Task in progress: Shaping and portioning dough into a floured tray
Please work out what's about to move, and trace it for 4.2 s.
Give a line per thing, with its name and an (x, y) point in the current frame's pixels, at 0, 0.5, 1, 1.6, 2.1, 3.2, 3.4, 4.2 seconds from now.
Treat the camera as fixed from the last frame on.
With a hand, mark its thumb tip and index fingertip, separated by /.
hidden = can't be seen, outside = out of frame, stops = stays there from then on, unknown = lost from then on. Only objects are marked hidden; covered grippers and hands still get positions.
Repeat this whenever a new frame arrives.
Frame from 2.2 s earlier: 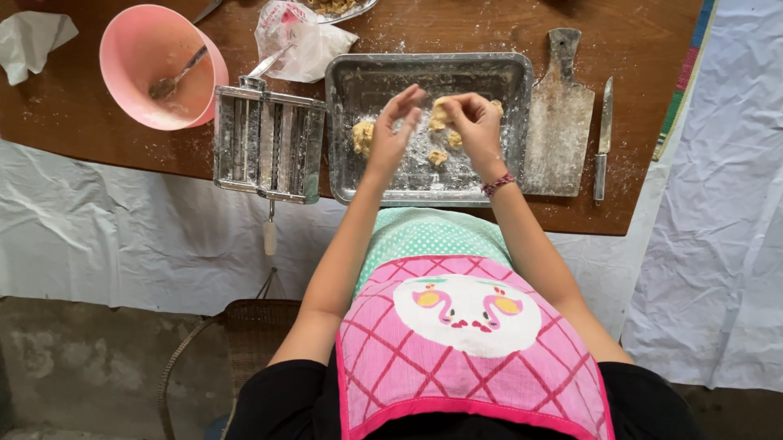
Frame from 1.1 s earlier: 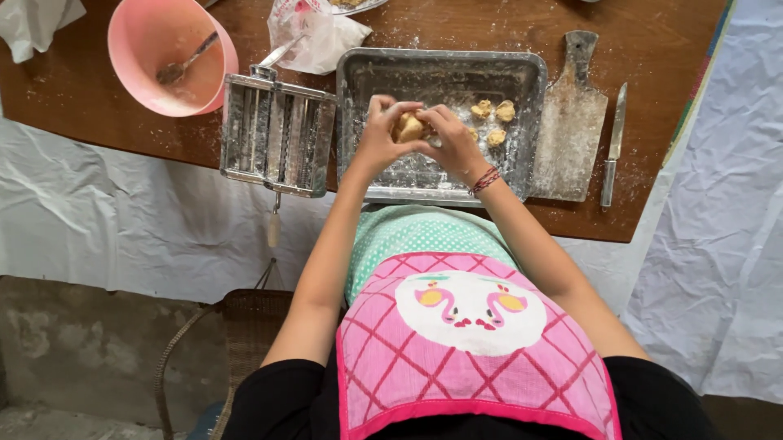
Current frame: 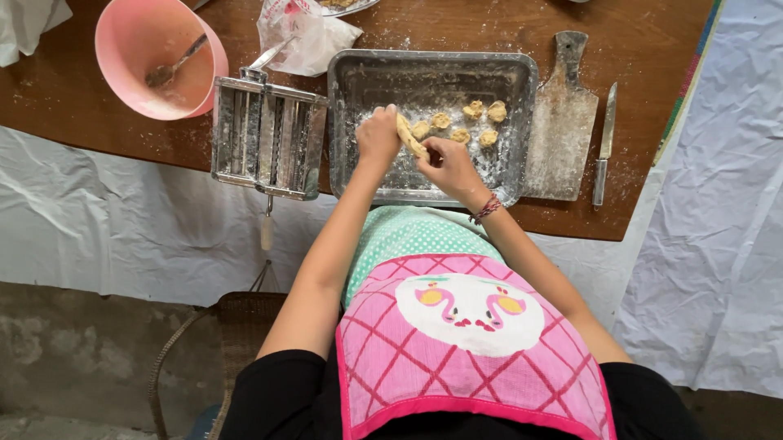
large dough lump: (405, 131) (386, 114) (376, 111) (376, 111) (376, 111) (398, 101) (387, 110) (470, 127)
small dough piece: hidden (440, 135) (455, 107) (463, 116) (481, 113) (483, 158) (485, 166) hidden
left hand: (398, 125)/(393, 121) (402, 135)/(372, 106) (462, 113)/(460, 99) (467, 114)/(467, 104) (473, 103)/(483, 99) (417, 107)/(394, 93) (396, 135)/(370, 94) (473, 156)/(472, 111)
right hand: (415, 162)/(416, 153) (431, 146)/(437, 132) (455, 115)/(456, 112) (468, 111)/(472, 106) (481, 120)/(490, 108) (486, 157)/(487, 147) (495, 166)/(492, 158) (454, 134)/(457, 119)

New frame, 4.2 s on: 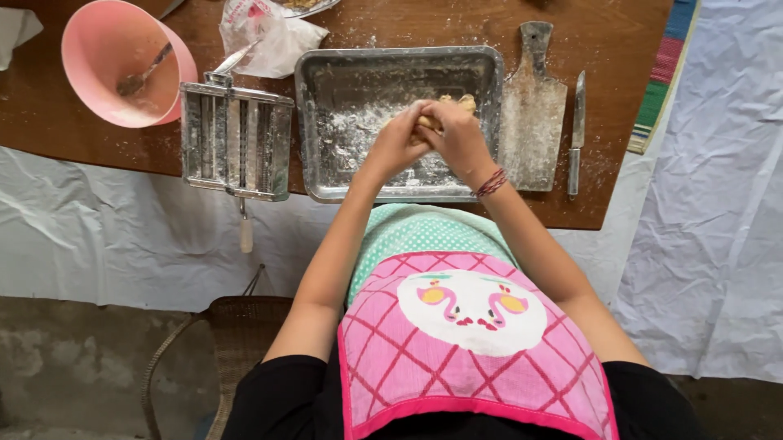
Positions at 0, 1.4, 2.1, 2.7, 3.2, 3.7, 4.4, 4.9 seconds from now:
large dough lump: (426, 122) (351, 126) (351, 126) (351, 126) (362, 122) (369, 126) (387, 128) (364, 115)
small dough piece: hidden (435, 106) (442, 104) (434, 108) (416, 99) (410, 97) stops
left hand: (438, 152)/(433, 107) (447, 114)/(437, 97) (442, 97)/(449, 98) (427, 109)/(425, 96) (372, 141)/(359, 106) (384, 137)/(374, 119) (394, 129)/(385, 118) (381, 114)/(355, 103)
right hand: (416, 131)/(418, 116) (436, 112)/(435, 103) (444, 106)/(441, 96) (440, 99)/(437, 106) (424, 90)/(422, 78) (375, 129)/(374, 113) (395, 143)/(394, 132) (391, 162)/(391, 145)

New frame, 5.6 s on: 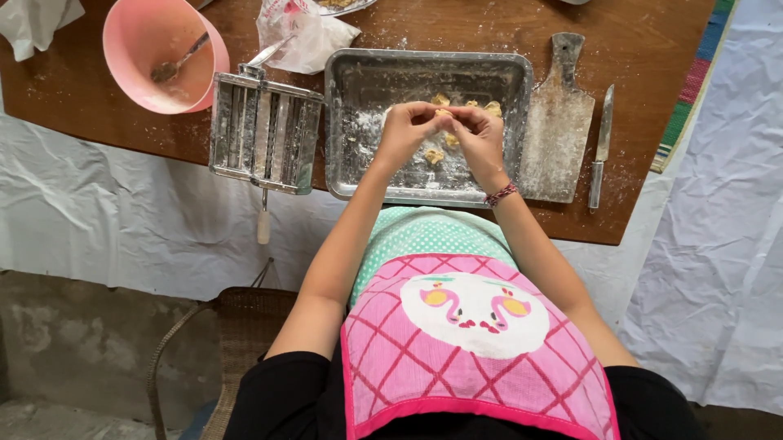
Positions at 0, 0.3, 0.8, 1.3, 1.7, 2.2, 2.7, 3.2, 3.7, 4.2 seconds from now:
large dough lump: (392, 119) (392, 120) (392, 120) (392, 120) (392, 120) (399, 121) (414, 126) (436, 129) (400, 121) (356, 118)
small dough piece: (443, 114) (445, 115) (443, 119) (452, 119) (444, 137) (452, 172) (449, 178) stops
small dough piece: hidden hidden hidden hidden hidden hidden hidden hidden (442, 143) (449, 122)
left hand: (453, 121)/(449, 110) (444, 111)/(450, 115) (444, 113)/(444, 106) (449, 116)/(450, 107) (433, 102)/(419, 98) (402, 137)/(394, 112) (411, 149)/(415, 106) (437, 147)/(433, 127) (399, 122)/(389, 106) (436, 123)/(448, 113)
right hand: (440, 115)/(444, 107) (439, 121)/(449, 92) (439, 125)/(443, 109) (444, 125)/(448, 124) (445, 129)/(445, 128) (454, 178)/(459, 174) (419, 135)/(430, 96) (435, 139)/(433, 133) (433, 149)/(433, 140) (439, 126)/(452, 115)

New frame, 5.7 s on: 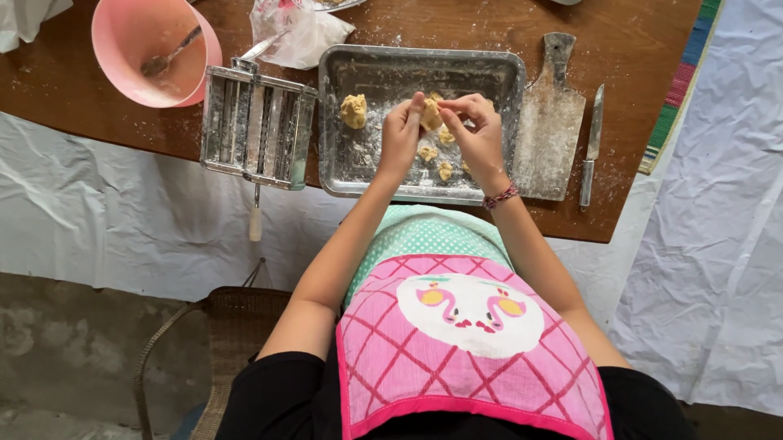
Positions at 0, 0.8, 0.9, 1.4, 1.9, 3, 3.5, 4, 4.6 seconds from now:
large dough lump: (352, 111) (352, 111) (352, 111) (352, 111) (352, 111) (399, 122) (398, 121) (364, 117) (353, 119)
small dough piece: (431, 114) (443, 115) (445, 115) (402, 140) (389, 140) hidden hidden (385, 144) (385, 144)
small dough piece: hidden hidden hidden hidden hidden hidden (423, 140) (436, 142) (443, 127)
left hand: (422, 96)/(433, 122) (441, 108)/(445, 112) (441, 107)/(447, 113) (404, 140)/(401, 138) (393, 142)/(380, 129) (424, 114)/(424, 118) (421, 111)/(417, 117) (381, 98)/(373, 109) (454, 128)/(450, 114)
right hand: (440, 107)/(442, 96) (456, 96)/(446, 102) (461, 96)/(449, 102) (439, 117)/(436, 107) (442, 124)/(437, 122) (409, 146)/(415, 129) (418, 149)/(421, 137) (425, 154)/(432, 143) (434, 127)/(446, 121)

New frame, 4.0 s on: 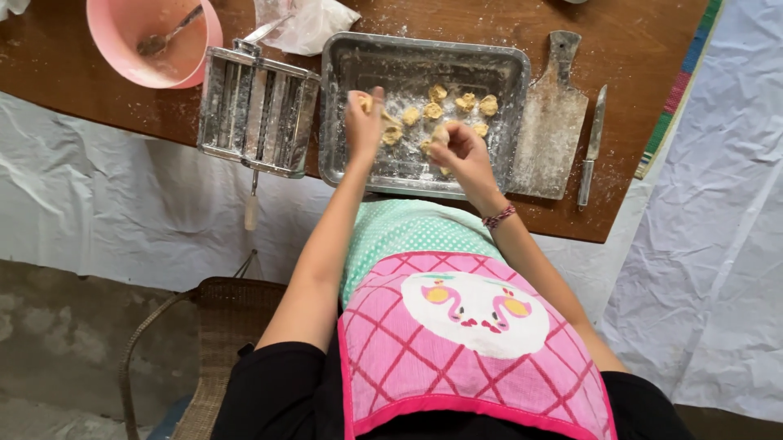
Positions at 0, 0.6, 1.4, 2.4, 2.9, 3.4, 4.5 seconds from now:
small dough piece: (439, 136) (447, 120) (459, 104) (452, 109) (456, 115) (461, 107) (394, 83)
left hand: (386, 89)/(377, 100) (458, 121)/(455, 107) (458, 105)/(456, 102) (447, 100)/(455, 99) (452, 102)/(455, 100) (470, 124)/(455, 103) (374, 127)/(366, 105)
right hand: (428, 146)/(436, 136) (439, 119)/(451, 114) (471, 101)/(463, 97) (450, 106)/(456, 97) (473, 100)/(466, 103) (464, 99)/(469, 115) (459, 123)/(451, 121)

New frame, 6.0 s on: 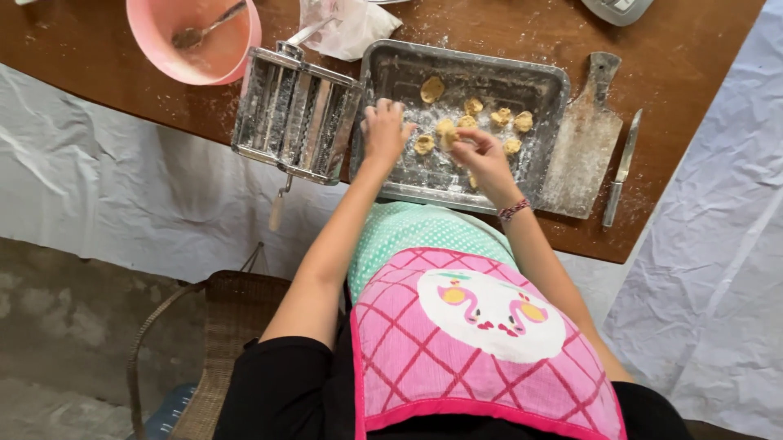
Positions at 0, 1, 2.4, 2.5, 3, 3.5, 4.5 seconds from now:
large dough lump: hidden (386, 115) (386, 115) (399, 113) (398, 117) (440, 126) (448, 129)
small dough piece: (448, 134) (487, 111) (526, 101) (519, 98) (498, 90) stops
left hand: (413, 128)/(400, 112) (495, 118)/(484, 100) (415, 97)/(424, 101) (409, 105)/(405, 100) (399, 130)/(397, 112) (450, 135)/(455, 111) (471, 135)/(456, 129)
right hand: (449, 143)/(452, 128) (486, 109)/(487, 114) (525, 105)/(530, 90) (518, 99)/(522, 86) (501, 91)/(500, 83) (442, 128)/(445, 115) (451, 142)/(453, 135)

